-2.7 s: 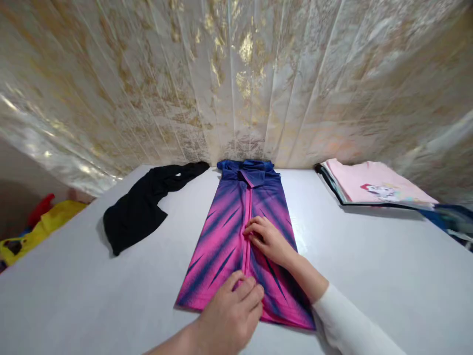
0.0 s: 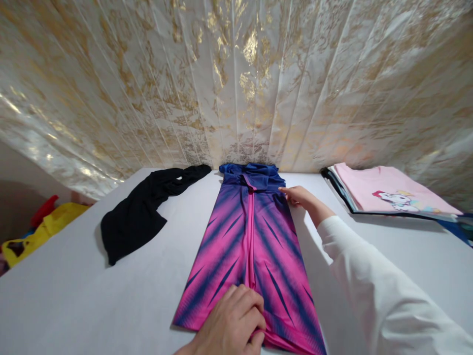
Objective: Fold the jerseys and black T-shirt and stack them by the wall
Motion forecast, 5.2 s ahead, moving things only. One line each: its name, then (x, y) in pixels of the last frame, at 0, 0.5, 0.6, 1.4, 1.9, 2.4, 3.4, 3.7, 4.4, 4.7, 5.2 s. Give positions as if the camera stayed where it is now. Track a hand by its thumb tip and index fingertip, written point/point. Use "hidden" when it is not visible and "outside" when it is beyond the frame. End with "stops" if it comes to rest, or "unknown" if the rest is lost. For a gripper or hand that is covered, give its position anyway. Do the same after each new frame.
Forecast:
pink and blue jersey: (251, 237) (252, 236) (252, 236) (251, 223) (248, 224) (246, 228) (248, 228) stops
left hand: (257, 325)/(263, 330) (267, 336)/(267, 340) (258, 315)/(265, 295) (232, 220)/(232, 206) (220, 223)/(224, 221) (201, 285)/(205, 292) (194, 290)/(204, 290) (192, 293)/(203, 294) (190, 306)/(201, 305) outside/(239, 297) (247, 344)/(256, 300)
right hand: (279, 189)/(280, 195) (278, 190)/(281, 188) (279, 190)/(281, 188) (245, 243)/(233, 238) (227, 306)/(225, 290) (232, 278)/(226, 286) (229, 295)/(227, 301) (231, 298)/(227, 304) (243, 273)/(230, 251) (251, 269)/(235, 256) (270, 292)/(262, 303)

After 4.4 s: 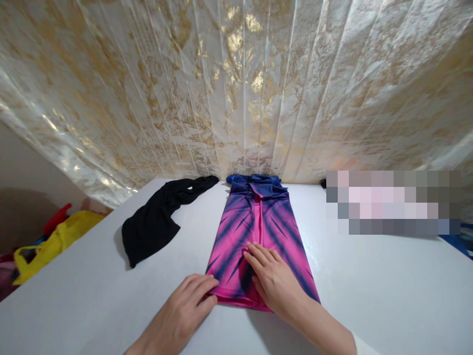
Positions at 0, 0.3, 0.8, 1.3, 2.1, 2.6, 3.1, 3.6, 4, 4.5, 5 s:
pink and blue jersey: (259, 237) (259, 235) (260, 234) (258, 235) (258, 225) (256, 224) (257, 225) stops
left hand: (209, 302)/(218, 303) (243, 349)/(254, 294) (261, 339)/(268, 299) unknown
right hand: (255, 275)/(241, 254) (262, 269)/(247, 258) (280, 291)/(274, 300) (260, 238)/(258, 221) (272, 227)/(265, 213) (280, 243)/(271, 230) (296, 264)/(289, 269) (318, 284)/(311, 277) (319, 281)/(312, 279) (326, 281)/(316, 284) (324, 274)/(312, 276)

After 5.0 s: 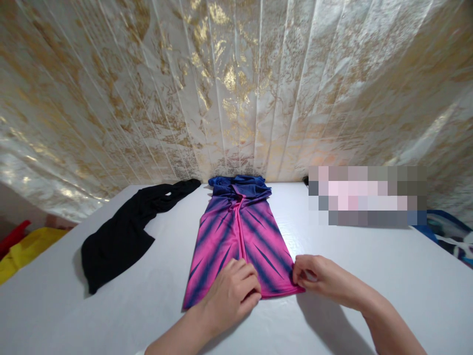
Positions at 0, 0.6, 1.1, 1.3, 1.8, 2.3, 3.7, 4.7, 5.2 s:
pink and blue jersey: (240, 232) (240, 234) (239, 235) (239, 235) (238, 236) (241, 246) (240, 232) (239, 251) (240, 253)
left hand: (261, 295)/(259, 297) (227, 263)/(226, 240) (214, 250)/(215, 232) (215, 250)/(216, 231) (236, 269)/(238, 245) (237, 316)/(243, 274) (235, 273)/(247, 254) outside unknown

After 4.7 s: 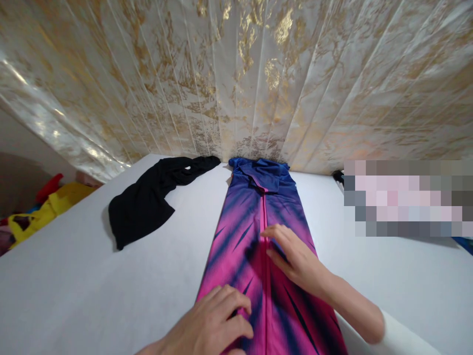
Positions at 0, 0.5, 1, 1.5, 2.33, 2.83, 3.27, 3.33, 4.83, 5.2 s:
pink and blue jersey: (264, 237) (266, 239) (267, 242) (263, 220) (263, 209) (262, 227) (261, 247) (260, 243) (255, 210) (256, 209)

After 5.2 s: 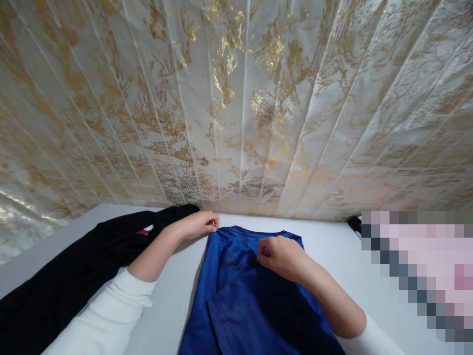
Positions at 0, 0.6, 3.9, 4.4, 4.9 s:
pink and blue jersey: (255, 311) (257, 312) (263, 327) (270, 328) (261, 316)
right hand: (262, 256)/(261, 260) (267, 264)/(265, 264) (325, 286)/(323, 282) (366, 326)/(379, 342) (297, 241)/(285, 233)

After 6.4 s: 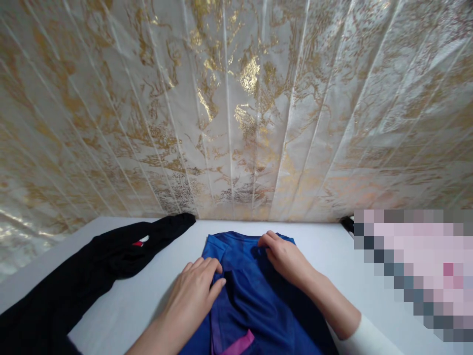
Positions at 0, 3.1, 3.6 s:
pink and blue jersey: (253, 312) (255, 346) (255, 347)
left hand: (219, 278)/(221, 278) outside outside

